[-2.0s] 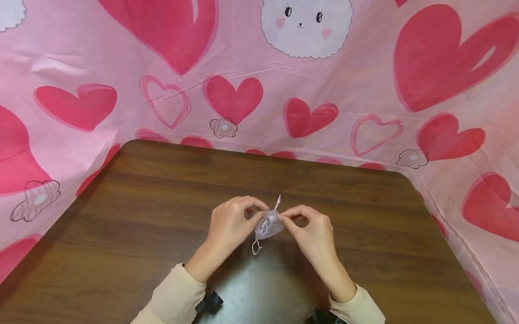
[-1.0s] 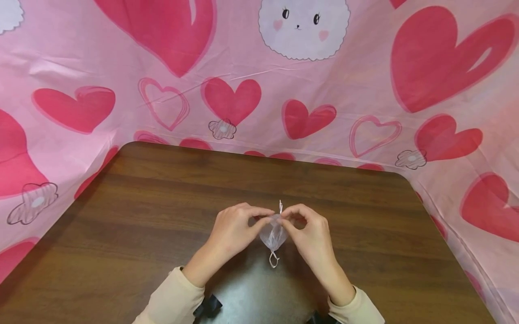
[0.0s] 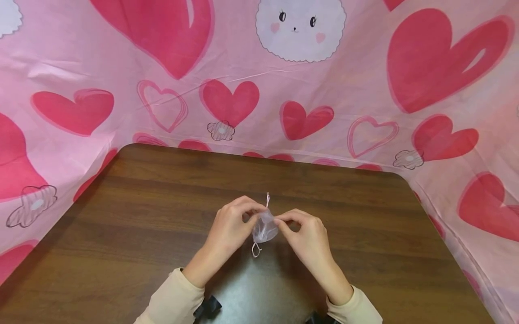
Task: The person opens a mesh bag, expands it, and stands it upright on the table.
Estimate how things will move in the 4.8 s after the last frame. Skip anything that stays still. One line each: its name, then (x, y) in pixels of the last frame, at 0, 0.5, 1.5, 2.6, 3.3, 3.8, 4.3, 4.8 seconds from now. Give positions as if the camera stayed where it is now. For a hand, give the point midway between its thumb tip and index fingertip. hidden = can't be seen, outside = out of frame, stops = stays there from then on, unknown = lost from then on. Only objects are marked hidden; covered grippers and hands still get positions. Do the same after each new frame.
left hand: (262, 215) (272, 221) (262, 216) (260, 213) (269, 220) (264, 215) (265, 215) (266, 220)

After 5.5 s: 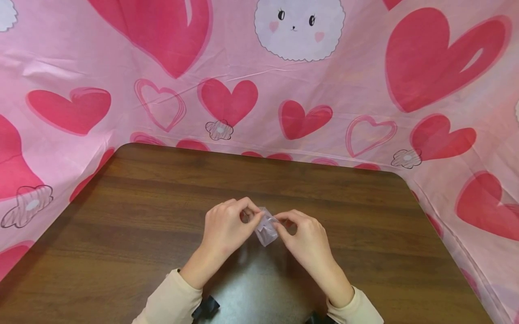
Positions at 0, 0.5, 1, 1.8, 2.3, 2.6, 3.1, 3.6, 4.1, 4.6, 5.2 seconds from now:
white mesh drawstring bag: (266, 228) (270, 225) (271, 230) (266, 219) (271, 220) (271, 218) (268, 231) (266, 226) (269, 223) (269, 231) (266, 229)
right hand: (274, 224) (280, 224) (278, 223) (277, 218) (284, 216) (286, 215) (276, 221) (280, 220) (284, 218) (280, 223) (278, 223)

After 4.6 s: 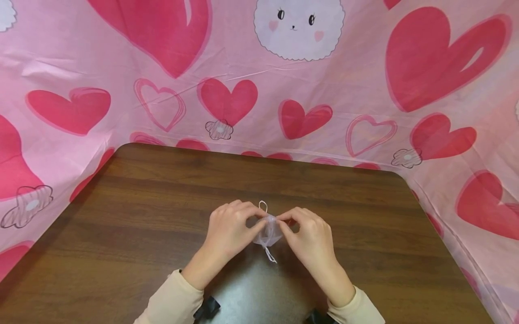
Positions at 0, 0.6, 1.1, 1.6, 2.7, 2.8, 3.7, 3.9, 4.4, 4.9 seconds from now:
white mesh drawstring bag: (268, 231) (266, 229) (268, 226) (264, 220) (268, 211) (268, 210) (267, 220) (265, 225) (260, 227) (257, 227)
left hand: (266, 219) (264, 218) (262, 215) (256, 210) (251, 203) (250, 205) (244, 203) (245, 203) (255, 208) (257, 213)

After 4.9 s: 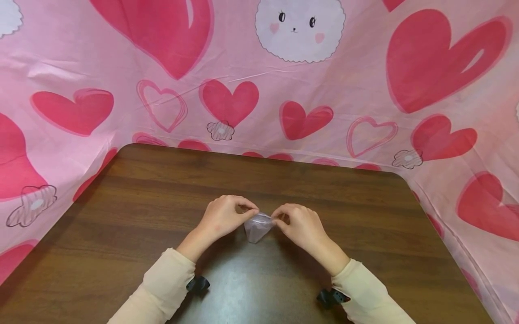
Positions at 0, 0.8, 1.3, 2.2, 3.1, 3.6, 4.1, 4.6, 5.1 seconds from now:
right hand: (272, 222) (262, 217) (263, 214) (268, 221) (270, 216) (268, 221) (275, 221) (273, 213) (273, 207)

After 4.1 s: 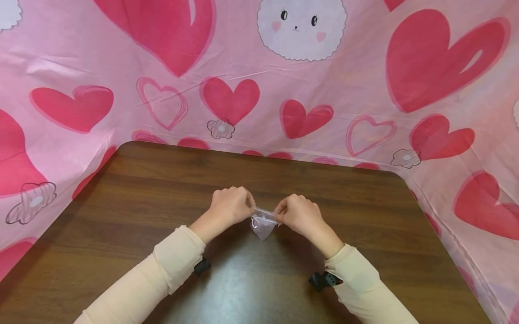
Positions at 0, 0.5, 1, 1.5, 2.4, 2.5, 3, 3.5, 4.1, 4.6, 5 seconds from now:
white mesh drawstring bag: (264, 224) (264, 223) (263, 221) (262, 226) (262, 223) (262, 224) (261, 226) (261, 222) (261, 219) (262, 229) (263, 208)
left hand: (252, 211) (262, 209) (261, 205) (263, 209) (249, 220) (251, 220) (268, 213) (264, 207) (263, 204) (266, 211) (262, 196)
right hand: (275, 219) (273, 211) (273, 206) (271, 208) (274, 223) (274, 223) (273, 214) (274, 206) (274, 202) (268, 215) (277, 201)

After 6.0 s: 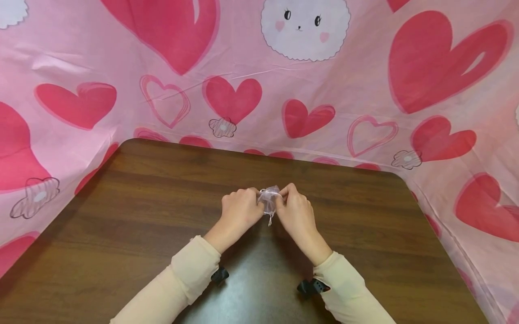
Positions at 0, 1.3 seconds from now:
white mesh drawstring bag: (269, 201) (272, 212)
right hand: (279, 198) (281, 209)

